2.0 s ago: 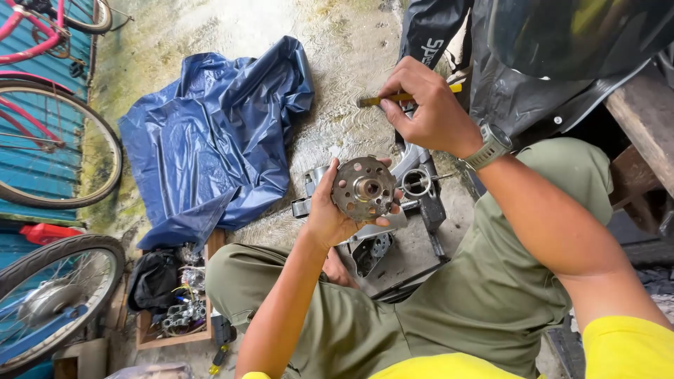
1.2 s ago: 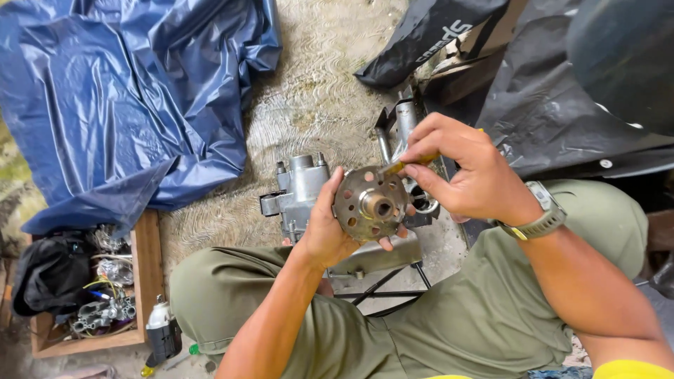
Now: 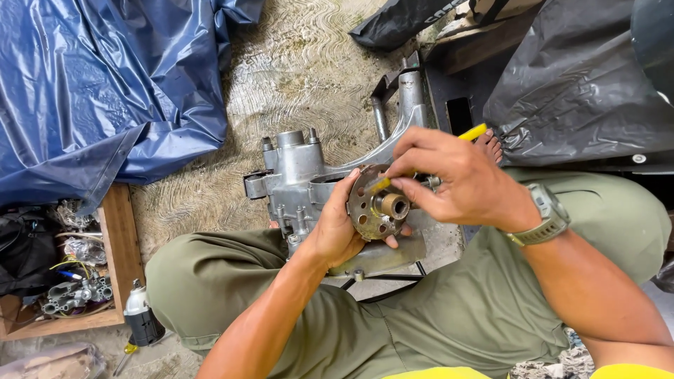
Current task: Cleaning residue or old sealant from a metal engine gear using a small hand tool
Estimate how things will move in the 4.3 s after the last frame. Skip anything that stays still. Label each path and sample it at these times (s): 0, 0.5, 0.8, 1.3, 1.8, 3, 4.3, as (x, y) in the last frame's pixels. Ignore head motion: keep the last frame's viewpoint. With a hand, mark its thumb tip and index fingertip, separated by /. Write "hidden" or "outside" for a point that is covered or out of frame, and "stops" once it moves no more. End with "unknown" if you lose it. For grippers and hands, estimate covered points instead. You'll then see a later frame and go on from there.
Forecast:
small yellow-handled wire brush: (428, 160) (425, 158) (424, 159) (434, 152) (432, 152) (437, 147) (421, 153)
left hand: (350, 170)/(396, 175) (350, 168)/(396, 175) (350, 168)/(398, 175) (356, 167)/(405, 178) (352, 165)/(403, 178) (357, 168)/(410, 175) (370, 171)/(405, 182)
right hand: (402, 180)/(394, 182) (398, 178)/(394, 181) (395, 180)/(394, 185) (405, 175)/(404, 178) (404, 175)/(403, 176) (412, 174)/(405, 165) (393, 185)/(387, 177)

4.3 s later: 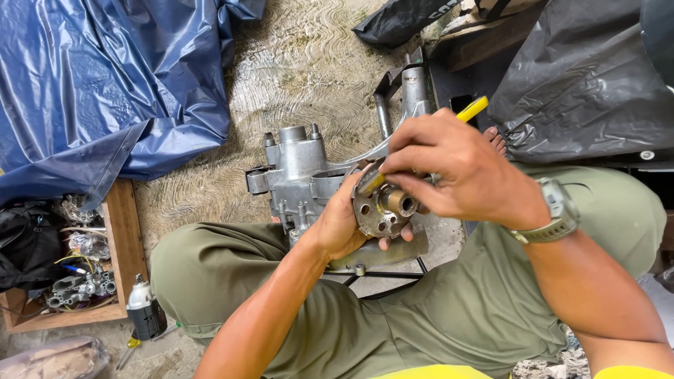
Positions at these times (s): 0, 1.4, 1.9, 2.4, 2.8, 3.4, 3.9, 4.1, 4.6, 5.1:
small yellow-handled wire brush: (424, 146) (425, 137) (422, 141) (415, 148) (427, 137) (414, 147) (426, 136) (432, 129) (426, 136) (417, 145)
left hand: (371, 166)/(407, 177) (371, 163)/(414, 186) (369, 165)/(408, 186) (367, 163)/(406, 186) (370, 162)/(416, 190) (366, 161)/(405, 180) (369, 161)/(411, 191) (369, 159)/(416, 181) (370, 159)/(414, 190) (367, 160)/(406, 181)
right hand: (396, 180)/(389, 171) (401, 175)/(392, 169) (402, 187)/(386, 178) (391, 187)/(381, 181) (402, 174)/(391, 168) (392, 188)/(380, 183) (400, 172)/(390, 171) (406, 165)/(394, 157) (402, 169)/(391, 170) (399, 182)/(383, 178)

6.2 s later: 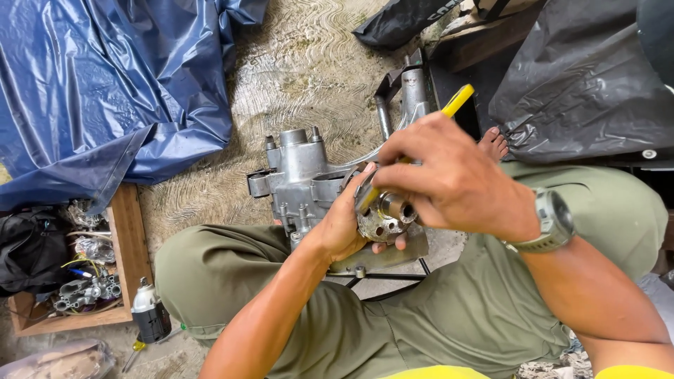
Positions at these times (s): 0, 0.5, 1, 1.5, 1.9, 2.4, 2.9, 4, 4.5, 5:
round perforated metal gear with hub: (386, 210) (384, 210) (384, 210) (386, 208) (383, 210) (384, 209) (384, 207) (379, 197) (374, 192) (365, 183)
small yellow-handled wire brush: (415, 149) (413, 152) (421, 141) (430, 131) (415, 151) (422, 143) (428, 137) (463, 119) (459, 127) (452, 134)
left hand: (367, 164)/(407, 181) (367, 163)/(405, 183) (368, 163)/(409, 188) (368, 162)/(415, 185) (364, 162)/(402, 188) (366, 164)/(407, 185) (367, 162)/(414, 190) (354, 156)/(420, 168) (331, 151)/(412, 158) (314, 148)/(396, 153)
right hand: (396, 187)/(384, 182) (395, 192)/(378, 187) (403, 175)/(385, 173) (408, 167)/(392, 163) (397, 189)/(380, 185) (397, 179)/(382, 174) (402, 169)/(392, 170) (428, 145)/(421, 135) (424, 141)/(420, 129) (424, 149)/(418, 135)

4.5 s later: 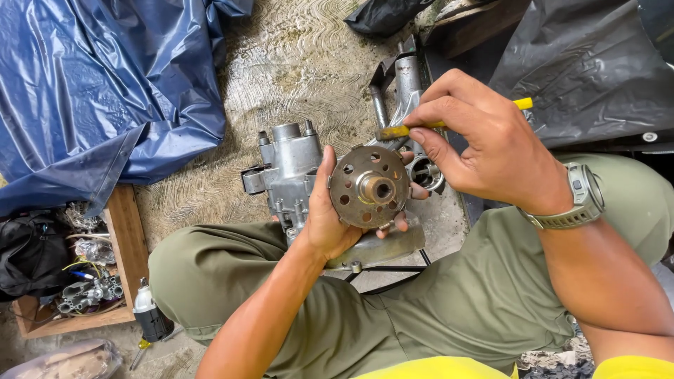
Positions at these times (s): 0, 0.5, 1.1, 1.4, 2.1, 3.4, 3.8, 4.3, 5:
round perforated metal gear with hub: (370, 187) (361, 179) (355, 179) (357, 182) (358, 184) (369, 193) (372, 197) (376, 198) (378, 202)
small yellow-handled wire brush: (454, 119) (447, 126) (431, 146) (428, 145) (428, 144) (421, 137) (413, 136) (414, 127) (400, 144)
left hand: (324, 147)/(408, 152) (307, 144)/(392, 147) (312, 153)/(375, 143) (317, 156)/(379, 147) (315, 156)/(358, 151) (343, 157)/(384, 160) (347, 159)/(388, 167) (353, 159)/(398, 172) (356, 161)/(393, 181)
right hand: (419, 134)/(413, 122) (419, 142)/(412, 128) (403, 175)/(397, 168) (405, 174)/(396, 169) (401, 181)/(399, 175) (398, 165)/(389, 162) (407, 162)/(386, 167) (414, 162)/(390, 164) (395, 189)/(375, 182)

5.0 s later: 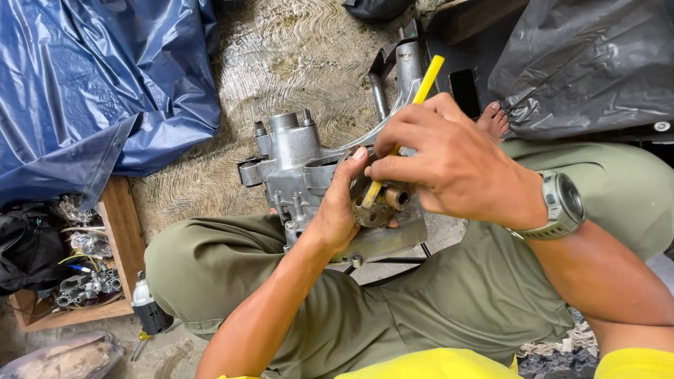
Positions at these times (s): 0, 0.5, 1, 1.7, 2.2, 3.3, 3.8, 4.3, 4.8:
small yellow-handled wire brush: (402, 132) (416, 116) (412, 117) (398, 129) (405, 122) (413, 114) (401, 127) (415, 119) (455, 101)
left hand: (356, 150)/(395, 170) (356, 148)/(398, 160) (353, 148)/(394, 160) (349, 145)/(390, 164) (351, 146)/(397, 167) (349, 146)/(401, 164) (350, 146)/(393, 159) (351, 148)/(393, 159) (340, 151)/(404, 141)
right hand: (397, 179)/(377, 172) (418, 156)/(390, 155) (410, 160)/(387, 157) (393, 173)/(378, 174) (407, 166)/(382, 165) (408, 160)/(388, 152) (394, 164)/(379, 169) (408, 161)/(386, 158) (432, 124)/(421, 118)

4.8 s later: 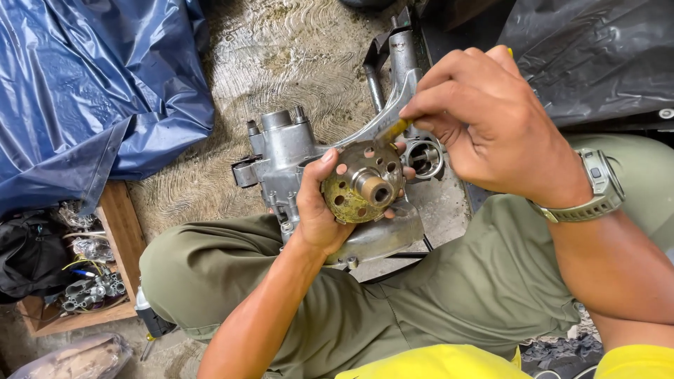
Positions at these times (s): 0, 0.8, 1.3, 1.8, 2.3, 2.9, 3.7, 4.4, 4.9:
round perforated metal gear with hub: (362, 183) (348, 175) (347, 174) (335, 171) (297, 171) (285, 162) (329, 167) (334, 173) (336, 175)
small yellow-handled wire brush: (443, 95) (411, 118) (408, 121) (456, 75) (442, 89) (409, 173) (417, 133) (406, 135) (430, 109)
left hand: (329, 151)/(395, 137) (304, 148)/(368, 134) (300, 148)/(350, 138) (285, 146)/(362, 120) (243, 155)/(311, 111) (225, 153)/(297, 101) (275, 145)/(348, 119) (285, 148)/(357, 132) (287, 146)/(344, 131)
right hand: (422, 119)/(408, 114) (404, 142)/(387, 153) (404, 151)/(385, 156) (435, 100)/(429, 97) (428, 111)/(425, 103) (384, 204)/(350, 188) (387, 161)/(378, 158) (389, 164)/(381, 164) (405, 143)/(394, 141)

